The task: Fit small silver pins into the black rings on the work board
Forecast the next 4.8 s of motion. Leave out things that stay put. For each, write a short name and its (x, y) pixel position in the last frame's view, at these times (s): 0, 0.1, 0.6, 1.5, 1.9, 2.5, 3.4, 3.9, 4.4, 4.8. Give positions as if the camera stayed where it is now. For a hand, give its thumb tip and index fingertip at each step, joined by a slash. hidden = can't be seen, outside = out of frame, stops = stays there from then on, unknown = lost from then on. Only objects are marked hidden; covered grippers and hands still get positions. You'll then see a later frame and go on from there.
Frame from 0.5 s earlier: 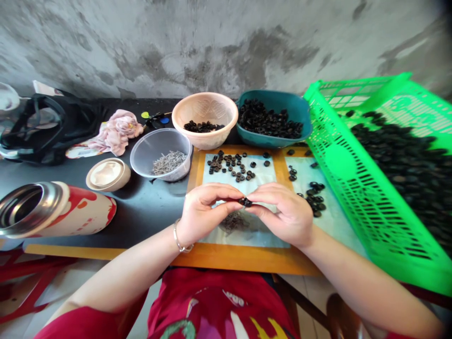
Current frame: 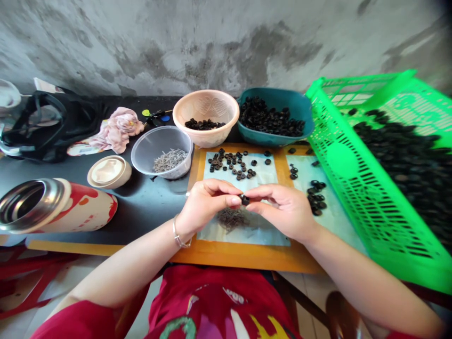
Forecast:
small black ring: (244, 199) (244, 201) (245, 208) (250, 202) (250, 205) hidden hidden hidden hidden hidden
small black ring: hidden hidden hidden hidden hidden hidden hidden (218, 171) (229, 182) (238, 192)
left hand: (244, 200)/(240, 195) (245, 201)/(242, 199) (248, 204)/(241, 205) (253, 219)/(249, 191) (253, 217)/(251, 199) (231, 182)/(231, 175) (227, 185)/(229, 175) (217, 179)/(224, 170) (230, 185)/(232, 177) (243, 199)/(238, 191)
right hand: (246, 205)/(245, 196) (246, 207)/(246, 199) (245, 216)/(236, 195) (248, 206)/(242, 199) (247, 208)/(242, 203) outside/(410, 132) outside/(427, 123) (234, 200)/(233, 203) (247, 187)/(242, 189) (241, 187)/(243, 190)

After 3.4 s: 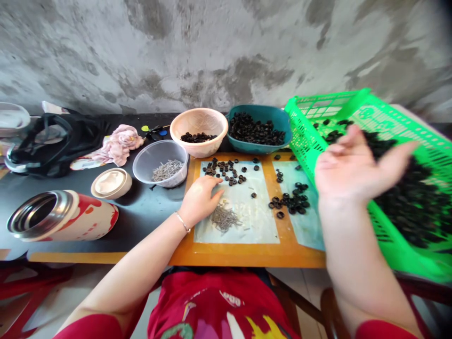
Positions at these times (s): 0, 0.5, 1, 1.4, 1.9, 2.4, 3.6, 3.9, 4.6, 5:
small black ring: hidden (212, 178) (221, 187) (230, 196) (227, 195) (229, 194) (229, 190) (233, 194) stops
black round cap: hidden hidden hidden hidden hidden hidden (249, 188) (238, 194) stops
left hand: (220, 191)/(222, 182) (211, 185)/(217, 177) (222, 190)/(224, 183) (233, 201)/(230, 195) (235, 201)/(228, 195) (233, 198)/(230, 193) (232, 195)/(227, 190) (233, 197)/(229, 191) stops
right hand: (405, 140)/(363, 133) (227, 204)/(226, 207) (237, 191)/(233, 193) (231, 190)/(234, 193) (229, 194)/(232, 197) (230, 193)/(236, 195) (253, 192)/(250, 187) (237, 196)/(233, 191) (234, 199)/(236, 192) (233, 199)/(235, 193)

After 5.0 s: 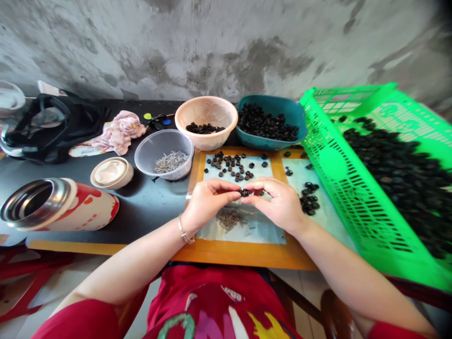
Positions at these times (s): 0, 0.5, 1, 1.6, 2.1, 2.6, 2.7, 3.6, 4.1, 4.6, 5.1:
small black ring: (242, 191) (241, 192) (241, 196) (242, 198) (248, 196) (246, 203) (247, 203) hidden hidden hidden hidden
black round cap: (246, 193) (242, 193) (242, 197) (242, 200) (248, 196) (246, 203) (247, 203) hidden hidden hidden hidden
left hand: (242, 195)/(239, 189) (240, 191)/(238, 188) (240, 195)/(238, 190) (241, 197)/(238, 195) (249, 208)/(244, 183) (254, 214)/(250, 196) (254, 213)/(251, 195) (218, 187)/(229, 181) (225, 191)/(228, 188) (228, 193)/(230, 191) (230, 193)/(232, 186)
right hand: (242, 197)/(244, 190) (242, 198)/(239, 188) (241, 199)/(242, 195) (239, 205)/(235, 189) (244, 201)/(239, 192) (245, 205)/(241, 202) (245, 204)/(242, 201) (239, 205)/(238, 205) (238, 206)/(240, 208) (236, 207)/(238, 210) (244, 203)/(240, 203)

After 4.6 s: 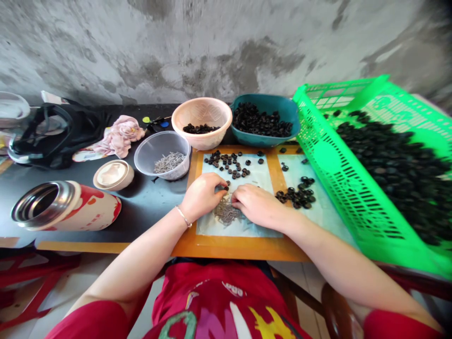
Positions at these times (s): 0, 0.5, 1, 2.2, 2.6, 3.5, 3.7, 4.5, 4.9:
small black ring: (225, 187) (227, 186) (230, 189) (233, 190) (233, 187) (231, 182) (231, 183) (235, 187) (235, 188)
small silver pin: hidden hidden (235, 193) (235, 191) (235, 188) (233, 181) hidden hidden hidden
black round cap: hidden hidden hidden hidden hidden hidden (262, 182) (253, 188) (245, 188)
left hand: (225, 190)/(228, 188) (227, 190)/(228, 183) (234, 193)/(234, 187) (238, 197)/(233, 189) (237, 191)/(234, 185) (234, 186)/(230, 179) (234, 187)/(231, 181) (239, 193)/(235, 185) (240, 194)/(236, 186)
right hand: (234, 203)/(236, 206) (240, 199)/(237, 199) (244, 191)/(236, 193) (233, 192)/(239, 192) (236, 188)/(238, 191) (259, 191)/(259, 187) (259, 186)/(257, 183) (254, 193)/(248, 186) (243, 194)/(241, 184)

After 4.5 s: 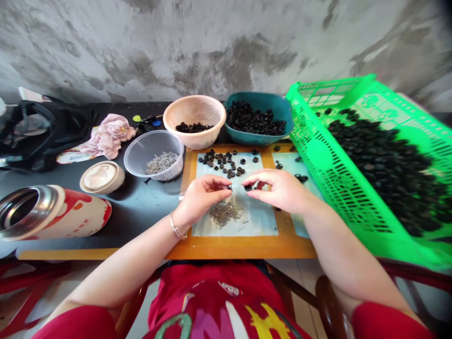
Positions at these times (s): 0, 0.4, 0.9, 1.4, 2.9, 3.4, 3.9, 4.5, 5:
small black ring: (230, 186) (230, 188) (232, 190) (234, 191) (235, 202) (238, 195) (237, 197) (245, 183) (237, 192)
black round cap: (248, 187) (240, 188) (237, 190) (237, 193) (236, 203) (238, 195) (237, 197) (245, 183) (237, 192)
left hand: (234, 193)/(230, 184) (235, 193)/(231, 186) (235, 196)/(231, 188) (236, 196)/(232, 189) (235, 202)/(229, 204) (241, 209)/(240, 187) (241, 206)/(241, 195) (229, 185)/(229, 175) (235, 190)/(233, 198)
right hand: (249, 193)/(243, 186) (239, 193)/(236, 183) (237, 196)/(235, 188) (235, 198)/(235, 189) (233, 209)/(224, 196) (234, 201)/(230, 193) (233, 202)/(232, 197) (240, 191)/(240, 179) (232, 198)/(230, 188)

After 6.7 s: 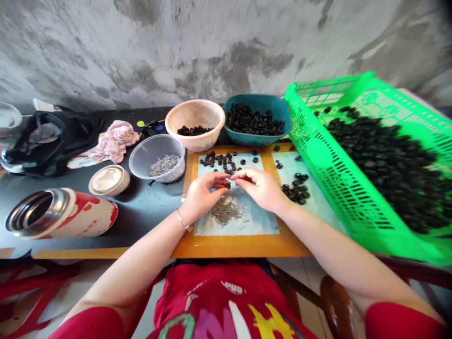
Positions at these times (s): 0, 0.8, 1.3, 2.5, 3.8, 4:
small black ring: (227, 180) (228, 186) (230, 184) (231, 186) stops
left hand: (227, 189)/(229, 177) (229, 192)/(230, 177) (231, 190)/(230, 182) (234, 190)/(230, 184) stops
right hand: (236, 180)/(231, 179) (232, 187)/(235, 189) (231, 186)/(235, 189) (246, 188)/(239, 183) (238, 192)/(236, 186) (238, 191)/(236, 186)

